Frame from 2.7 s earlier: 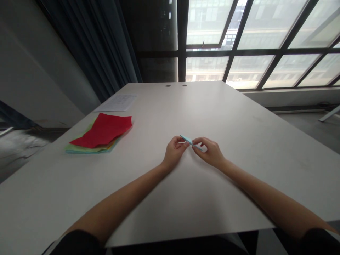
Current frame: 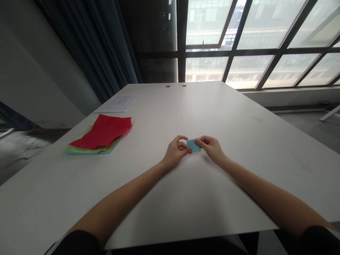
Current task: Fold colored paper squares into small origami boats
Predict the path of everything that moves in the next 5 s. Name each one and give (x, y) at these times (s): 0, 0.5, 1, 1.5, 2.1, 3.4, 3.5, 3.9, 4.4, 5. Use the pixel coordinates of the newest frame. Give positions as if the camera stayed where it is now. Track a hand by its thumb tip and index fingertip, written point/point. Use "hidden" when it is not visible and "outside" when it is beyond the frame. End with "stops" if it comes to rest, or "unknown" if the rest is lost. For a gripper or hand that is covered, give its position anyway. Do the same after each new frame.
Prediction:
left hand: (193, 150)/(188, 141) (189, 144)/(186, 138) (188, 143)/(187, 145) (189, 144)/(189, 143) (188, 144)/(189, 144) (179, 144)/(182, 142) (178, 144)/(181, 143) (180, 143)/(185, 142) (181, 143)/(184, 145) (184, 148)/(187, 149)
right hand: (196, 141)/(196, 143) (193, 146)/(194, 147) (196, 143)/(196, 144) (193, 144)/(192, 142) (192, 143)/(190, 144) (196, 144)/(194, 143) (197, 145)/(193, 141) (200, 146)/(194, 138) (203, 143)/(198, 142) (200, 148)/(196, 144)

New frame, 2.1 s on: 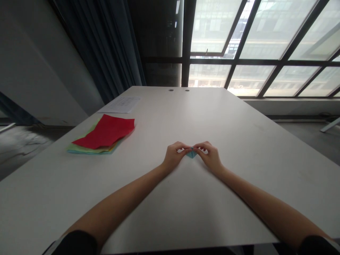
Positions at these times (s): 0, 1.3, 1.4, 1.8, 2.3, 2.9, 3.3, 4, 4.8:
light blue origami paper boat: (192, 152) (189, 151) (191, 150) (194, 150) (194, 151) (194, 153) (192, 153) (192, 155) (190, 143)
left hand: (191, 149)/(192, 149) (181, 149)/(185, 147) (180, 148)/(184, 148) (183, 148)/(187, 147) (184, 148)/(186, 150) (187, 152)/(189, 154) (189, 156)/(188, 158) (190, 160)/(190, 158) (191, 152)/(191, 141)
right hand: (195, 149)/(193, 149) (199, 150)/(197, 148) (200, 150)/(196, 147) (202, 152)/(197, 143) (205, 149)/(200, 147) (202, 153)/(198, 150) (197, 153)/(194, 150) (195, 153)/(194, 153) (191, 145)/(191, 144)

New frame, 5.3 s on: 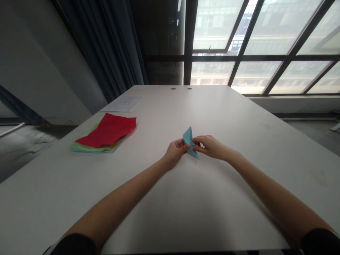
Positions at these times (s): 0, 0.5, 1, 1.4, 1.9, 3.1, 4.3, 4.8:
light blue origami paper boat: (190, 142) (188, 143) (185, 146) (189, 147) (192, 144) (190, 135) (196, 148) (195, 152)
left hand: (191, 146)/(193, 142) (189, 145)/(191, 142) (190, 144)/(189, 143) (194, 147)/(192, 147) (191, 141)/(192, 144) (187, 138)/(188, 140) (191, 147)/(191, 148) (191, 155)/(195, 149)
right hand: (192, 148)/(193, 150) (192, 145)/(193, 148) (193, 138)/(192, 141) (192, 137)/(191, 138) (193, 135)/(193, 140) (193, 137)/(193, 132) (197, 151)/(194, 146) (200, 156)/(195, 150)

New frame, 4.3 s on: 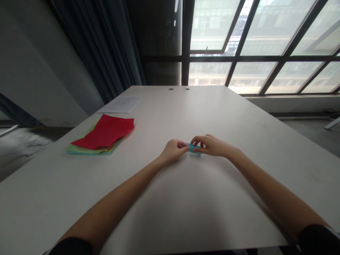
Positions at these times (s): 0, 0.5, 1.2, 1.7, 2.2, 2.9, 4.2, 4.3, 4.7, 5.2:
left hand: (188, 147)/(189, 148) (189, 156)/(193, 150) (193, 159)/(191, 151) (193, 158)/(191, 151) (191, 156)/(189, 149) (176, 139)/(173, 133) unknown
right hand: (194, 151)/(191, 146) (198, 156)/(193, 150) (196, 157)/(194, 155) (199, 156)/(194, 155) (197, 150)/(193, 144) (205, 137)/(204, 131) (204, 140)/(202, 135) (200, 141)/(199, 139) (193, 153)/(192, 153) (194, 151)/(191, 152)

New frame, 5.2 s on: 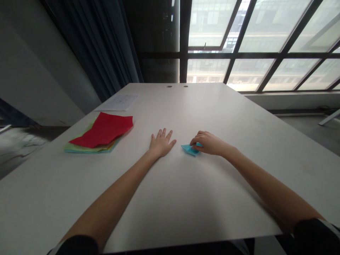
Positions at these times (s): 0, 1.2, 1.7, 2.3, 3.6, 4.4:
light blue origami paper boat: (192, 149) (194, 149) (194, 149) (202, 136) (229, 117) (229, 117)
red paper square: (105, 129) (105, 129) (105, 129) (105, 129) (105, 129) (97, 128)

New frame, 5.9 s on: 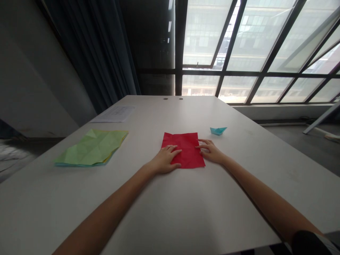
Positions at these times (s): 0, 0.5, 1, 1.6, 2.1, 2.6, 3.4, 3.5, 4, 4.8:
red paper square: (182, 150) (181, 151) (185, 153) (183, 150) (186, 157) (186, 160) (182, 159) (182, 159) (183, 159) (181, 156)
left hand: (182, 164)/(182, 151) (169, 150)/(166, 143) (167, 152)/(167, 144) (165, 147)/(164, 146) (162, 151)/(166, 151) (176, 158)/(180, 157) (184, 162)/(178, 149) (183, 163)/(175, 149) (180, 166)/(164, 150) (180, 152)/(176, 158)
right hand: (200, 151)/(195, 148) (199, 152)/(195, 145) (199, 151)/(198, 143) (200, 148)/(199, 144) (203, 149)/(199, 147) (204, 150)/(196, 151) (188, 161)/(185, 149) (190, 161)/(187, 148) (196, 159)/(195, 145) (200, 147)/(198, 147)

